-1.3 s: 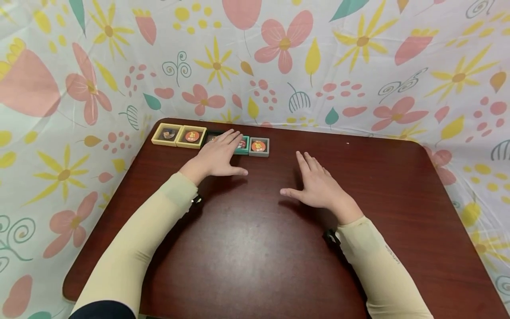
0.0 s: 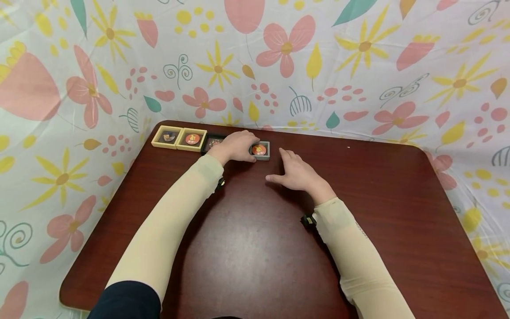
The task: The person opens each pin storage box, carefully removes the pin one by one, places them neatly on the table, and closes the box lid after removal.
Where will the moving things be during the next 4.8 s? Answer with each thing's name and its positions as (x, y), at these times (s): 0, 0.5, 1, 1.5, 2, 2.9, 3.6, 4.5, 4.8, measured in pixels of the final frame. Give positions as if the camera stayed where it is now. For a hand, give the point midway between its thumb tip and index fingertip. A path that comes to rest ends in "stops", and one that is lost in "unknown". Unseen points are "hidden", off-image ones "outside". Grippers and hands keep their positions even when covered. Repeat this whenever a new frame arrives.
gray pin storage box: (260, 150) (263, 153) (265, 163) (268, 178) (269, 193) (273, 205) stops
round orange pin: (259, 150) (263, 153) (264, 162) (268, 177) (269, 192) (273, 203) (273, 206) stops
left hand: (266, 150) (270, 154) (271, 164) (275, 174) (275, 193) (273, 206) (273, 210) stops
right hand: (282, 163) (285, 160) (284, 165) (286, 178) (286, 193) (290, 206) stops

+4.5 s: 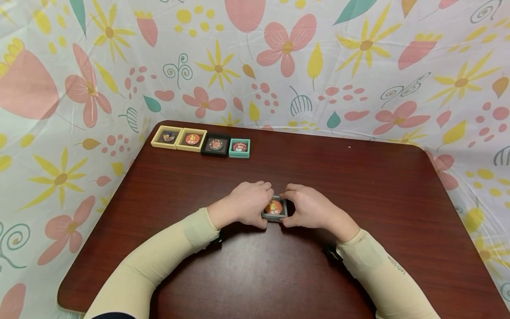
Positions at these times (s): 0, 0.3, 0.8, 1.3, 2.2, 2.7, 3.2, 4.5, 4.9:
left hand: (276, 211) (274, 212) (277, 207) (280, 200) stops
right hand: (291, 210) (290, 208) (290, 202) (295, 200) (294, 193) (297, 193) (283, 210) (284, 213) (286, 214)

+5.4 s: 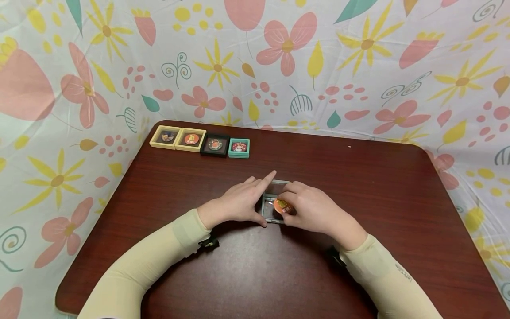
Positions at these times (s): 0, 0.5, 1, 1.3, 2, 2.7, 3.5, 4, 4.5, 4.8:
round orange pin: (281, 206) (317, 181) (353, 175) (373, 176) (410, 166) (421, 160) stops
right hand: (291, 208) (324, 184) (358, 177) (377, 176) (417, 166) (430, 162) (430, 159) (432, 158) (412, 149) (377, 149)

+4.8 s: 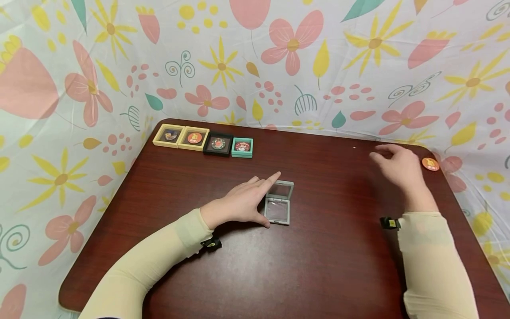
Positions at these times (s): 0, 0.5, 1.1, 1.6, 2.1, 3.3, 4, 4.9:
left hand: (284, 200) (285, 200) (285, 200) (285, 200) (285, 201) (285, 205) (283, 213) (283, 212)
right hand: (382, 151) (325, 167) (301, 184) (297, 186) (296, 186) (292, 206) (292, 212) (291, 213)

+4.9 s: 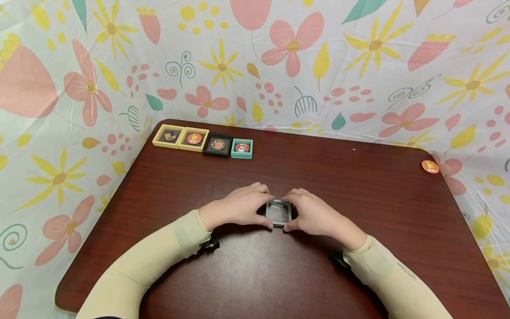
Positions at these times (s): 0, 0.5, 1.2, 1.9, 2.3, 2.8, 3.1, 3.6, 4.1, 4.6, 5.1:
gray pin storage box: (278, 214) (278, 213) (277, 213) (278, 212) (278, 212) (278, 212) (281, 213) (325, 179) (382, 164) (401, 161) (404, 160)
left hand: (283, 214) (283, 214) (278, 201) (256, 148) (255, 147) (255, 149) (255, 150) (253, 154) stops
right hand: (291, 215) (290, 215) (288, 215) (289, 215) (289, 215) (289, 215) (291, 212) (335, 182) (393, 166) (413, 161) (418, 161)

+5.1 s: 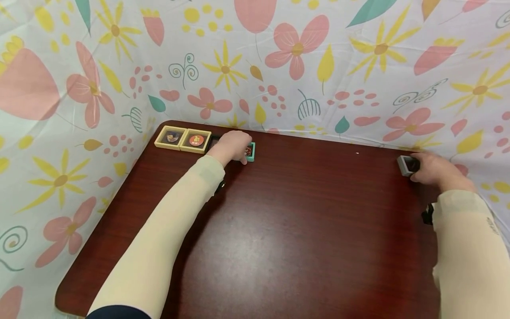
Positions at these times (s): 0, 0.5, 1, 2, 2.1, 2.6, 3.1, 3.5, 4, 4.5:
teal pin storage box: (247, 152) (247, 152) (247, 152) (288, 216) stops
left hand: (255, 157) (255, 157) (255, 158) (291, 219) stops
right hand: (422, 166) (422, 165) (421, 166) (422, 164) (422, 164) (420, 158) (358, 168) (316, 196) (303, 216) (299, 222)

